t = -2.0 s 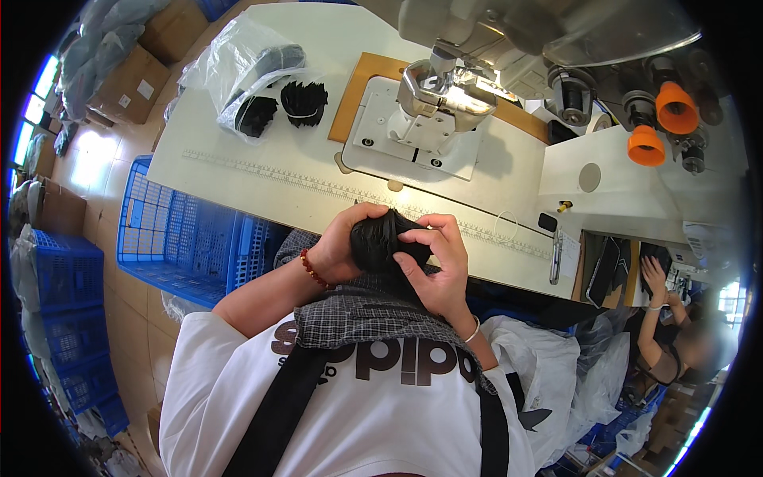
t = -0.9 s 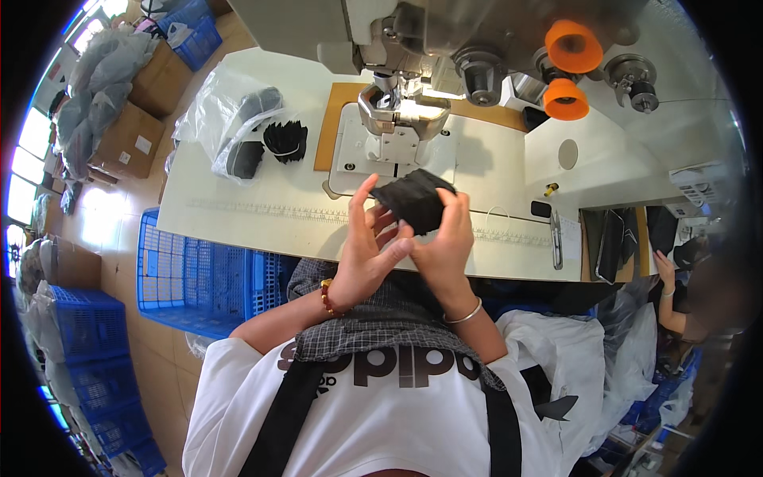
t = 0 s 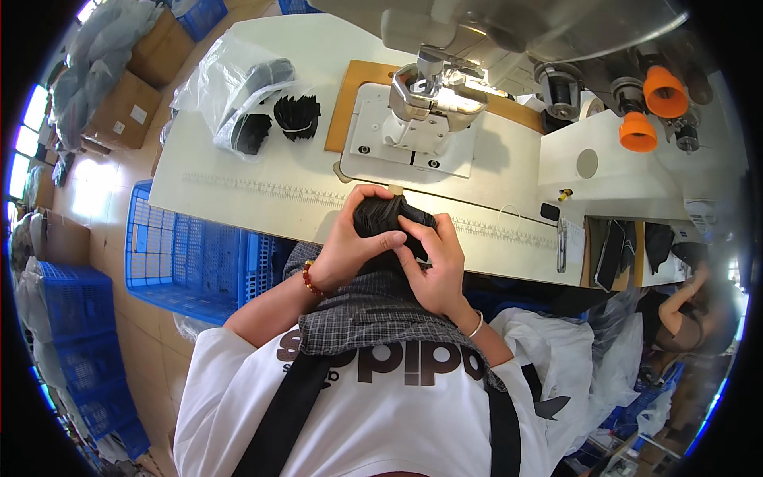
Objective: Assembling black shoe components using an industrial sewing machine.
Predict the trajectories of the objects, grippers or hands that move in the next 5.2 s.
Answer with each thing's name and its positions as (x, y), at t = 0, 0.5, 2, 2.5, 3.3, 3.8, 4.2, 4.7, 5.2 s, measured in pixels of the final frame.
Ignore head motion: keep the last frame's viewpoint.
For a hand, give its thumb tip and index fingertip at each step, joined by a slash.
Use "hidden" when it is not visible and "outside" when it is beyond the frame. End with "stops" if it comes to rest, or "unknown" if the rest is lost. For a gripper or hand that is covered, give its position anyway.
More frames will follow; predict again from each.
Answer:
right hand: (396, 246)/(403, 219) (397, 249)/(409, 219) (420, 233)/(424, 223) (421, 230)/(423, 218) (401, 247)/(417, 222) (415, 237)/(418, 220) (407, 246)/(417, 224) (423, 234)/(424, 221) (406, 247)/(418, 226)

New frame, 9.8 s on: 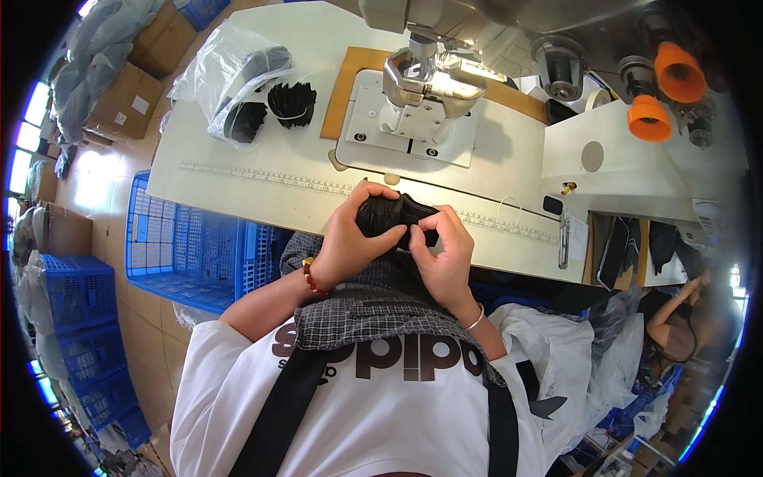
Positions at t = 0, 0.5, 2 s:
right hand: (412, 229)/(422, 229) (405, 232)/(414, 210) (402, 238)/(410, 217)

